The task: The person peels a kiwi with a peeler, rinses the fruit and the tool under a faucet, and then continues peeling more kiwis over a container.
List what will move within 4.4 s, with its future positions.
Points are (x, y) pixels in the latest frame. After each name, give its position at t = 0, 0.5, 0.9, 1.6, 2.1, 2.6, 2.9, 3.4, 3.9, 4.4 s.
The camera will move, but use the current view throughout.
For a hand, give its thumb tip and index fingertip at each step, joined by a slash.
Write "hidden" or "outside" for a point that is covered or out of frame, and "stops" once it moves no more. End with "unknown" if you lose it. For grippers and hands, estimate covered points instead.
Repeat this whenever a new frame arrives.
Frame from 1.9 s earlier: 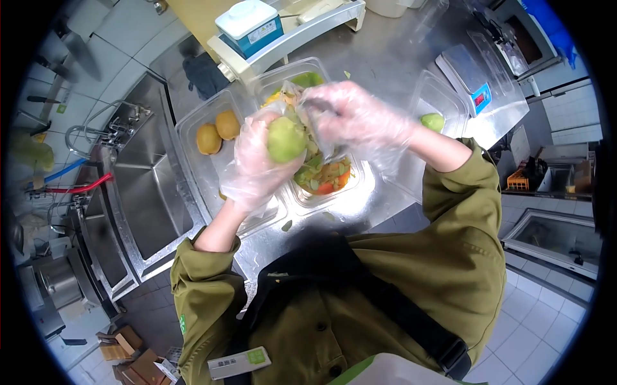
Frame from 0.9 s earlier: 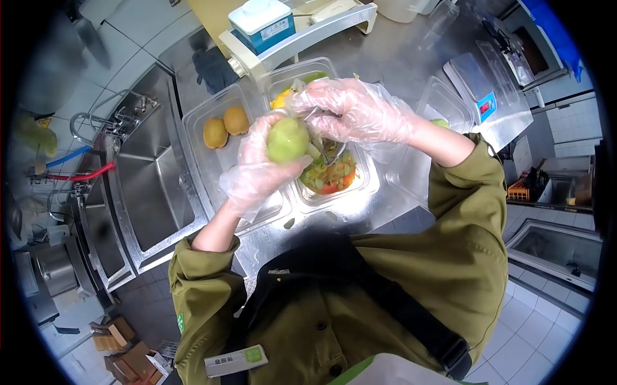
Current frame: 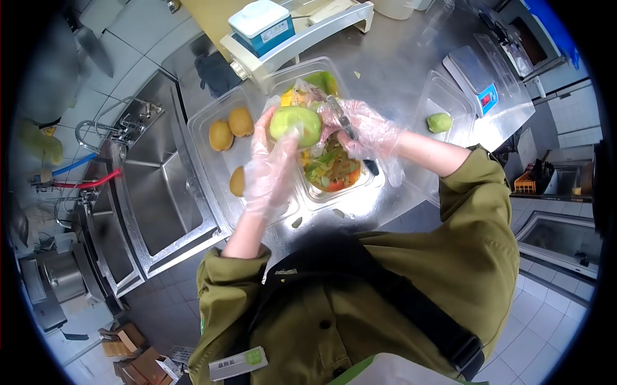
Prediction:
peeled green kiwi: (295, 126) (299, 146) (296, 133) (319, 140) (299, 151) (284, 129) (299, 128) (310, 144) (300, 137) (307, 158)
metal peeler with dark blue handle: (349, 130) (339, 115) (338, 112) (348, 95) (359, 79) (325, 120) (327, 114) (347, 65) (338, 89) (344, 77)
left hand: (295, 132)/(278, 110) (324, 150)/(307, 125) (287, 137)/(300, 115) (342, 149)/(330, 117) (321, 153)/(298, 128) (309, 127)/(277, 112) (316, 143)/(297, 106) (326, 160)/(310, 126) (316, 154)/(303, 134) (315, 163)/(296, 135)
right hand: (328, 123)/(319, 124) (322, 103)/(314, 102) (333, 102)/(317, 103) (318, 109)/(316, 98) (328, 90)/(329, 83) (319, 119)/(311, 114) (316, 108)/(304, 105) (315, 76)/(320, 69) (312, 93)/(315, 84) (316, 88)/(318, 81)

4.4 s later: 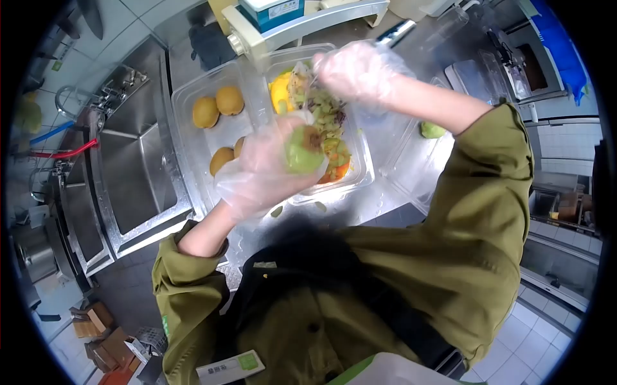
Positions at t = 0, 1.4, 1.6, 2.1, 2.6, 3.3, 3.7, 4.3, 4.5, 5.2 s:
peeled green kiwi: (304, 149) (308, 127) (308, 123) (298, 132) (293, 121) (280, 131) (302, 141) (317, 136) (322, 138) (314, 134)
metal peeler with dark blue handle: (357, 69) (343, 120) (353, 106) (360, 70) (348, 92) (360, 77) (338, 141) (341, 140) (346, 124) (336, 141)
left hand: (312, 156)/(295, 123) (330, 144)/(304, 94) (338, 142)/(312, 100) (318, 137)/(299, 109) (294, 131)/(278, 103) (304, 143)/(290, 114) (317, 166)/(315, 121) (327, 155)/(327, 113) (329, 149)/(326, 116) (317, 153)/(316, 117)
right hand: (324, 75)/(327, 69) (331, 103)/(319, 100) (340, 92)/(331, 80) (325, 66)/(329, 60) (325, 88)/(330, 81) (334, 77)/(334, 69) (324, 139)/(308, 121) (330, 126)/(314, 119) (336, 112)/(322, 113) (328, 137)/(314, 116)

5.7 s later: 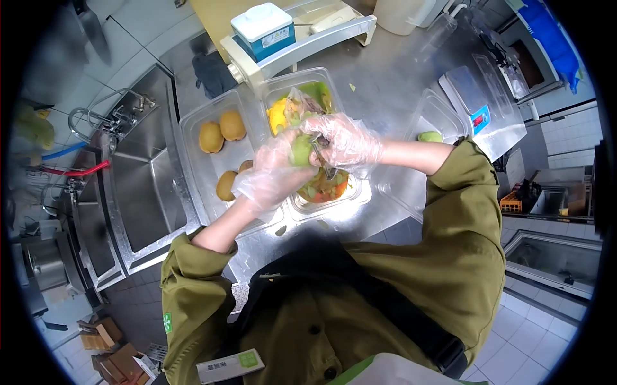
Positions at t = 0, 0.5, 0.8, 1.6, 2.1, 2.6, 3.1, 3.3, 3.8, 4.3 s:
peeled green kiwi: (303, 150) (306, 152) (304, 150) (289, 144) (272, 151) (286, 156) (276, 154) (289, 149) (286, 149) (285, 145)
metal peeler with dark blue handle: (325, 154) (328, 145) (324, 156) (335, 133) (322, 131) (327, 164) (335, 140) (329, 131) (320, 159) (328, 157)
left hand: (313, 166)/(305, 132) (312, 162)/(306, 134) (309, 168)/(306, 129) (300, 171)/(298, 127) (278, 167)/(283, 127) (298, 182)/(294, 133) (295, 175)/(285, 132) (306, 169)/(291, 130) (308, 159)/(294, 130) (295, 155)/(280, 120)
right hand: (311, 158)/(301, 134) (313, 154)/(307, 135) (317, 152)/(302, 133) (313, 140)/(313, 134) (323, 126)/(309, 117) (317, 155)/(307, 146) (325, 125)/(321, 118) (315, 122)/(307, 111) (310, 149)/(302, 143) (324, 138)/(306, 135)

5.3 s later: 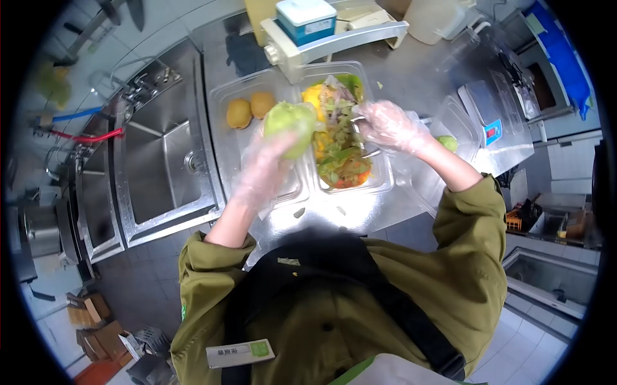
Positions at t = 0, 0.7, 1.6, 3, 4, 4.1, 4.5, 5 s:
peeled green kiwi: (289, 128) (140, 143) (110, 139) (104, 134) (105, 134) (104, 133) (101, 130) (110, 128)
metal peeler with dark blue handle: (368, 135) (201, 129) (105, 139) (99, 142) (110, 126) (104, 126) (102, 138) (106, 136)
left hand: (294, 123)/(295, 108) (130, 137)/(145, 125) (107, 128)/(113, 127) (97, 127)/(108, 122) (99, 132)/(106, 125) (97, 131)/(105, 125) (93, 129)/(102, 121) (101, 129)/(111, 119)
right hand: (361, 126)/(355, 115) (196, 124)/(193, 111) (106, 131)/(102, 125) (103, 134)/(92, 131) (111, 119)/(106, 118) (103, 126)/(101, 122) (102, 132)/(99, 126) (106, 130)/(103, 124)

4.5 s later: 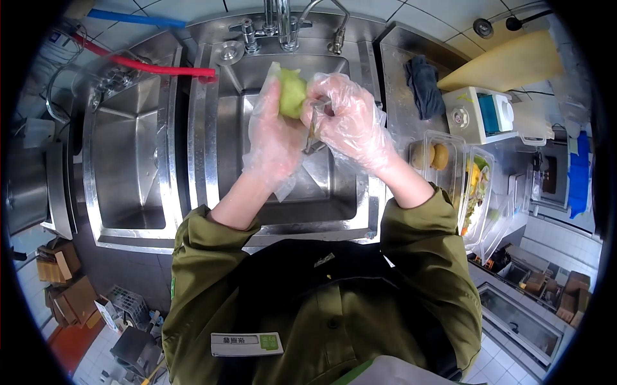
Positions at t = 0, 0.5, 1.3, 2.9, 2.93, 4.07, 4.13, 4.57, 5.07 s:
peeled green kiwi: (291, 93) (286, 89) (278, 84) (268, 100) (270, 99) (272, 85) (275, 85) (275, 81) (283, 88)
metal peeler with dark blue handle: (316, 123) (309, 115) (308, 113) (343, 64) (343, 64) (328, 149) (328, 152) (331, 151) (333, 161)
left hand: (270, 78)/(289, 72) (264, 80)/(285, 72) (255, 76)/(274, 69) (270, 92)/(272, 93) (266, 90)/(271, 93) (258, 74)/(270, 73) (261, 73)/(274, 73) (259, 72)/(276, 69) (266, 75)/(285, 75)
right hand: (315, 108)/(313, 92) (307, 101)/(307, 87) (309, 99)/(306, 91) (331, 47)/(334, 46) (331, 48)/(333, 47) (315, 139)/(316, 138) (311, 139)/(312, 140) (318, 132)/(317, 135) (324, 144)/(319, 146)

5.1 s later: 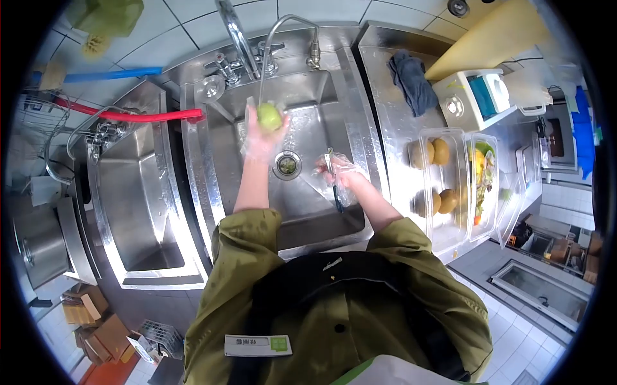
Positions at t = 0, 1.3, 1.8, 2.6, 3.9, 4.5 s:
peeled green kiwi: (269, 116) (372, 195) (501, 214) (505, 219) stops
metal peeler with dark blue handle: (334, 177) (450, 278) (485, 281) (491, 246) (520, 213) (513, 194)
brown kiwi: (427, 202) (427, 202) (427, 202) (427, 202) (489, 219) (494, 224)
left hand: (251, 106)/(269, 102) (387, 182)/(379, 173) (514, 210)/(510, 207) (459, 191)/(453, 179) (509, 214)/(496, 205) (510, 220)/(505, 214)
right hand: (322, 162)/(317, 165) (444, 271)/(449, 264) (489, 269)/(488, 265) (494, 226)/(487, 230) (511, 217)/(513, 213) (506, 195)/(506, 193)

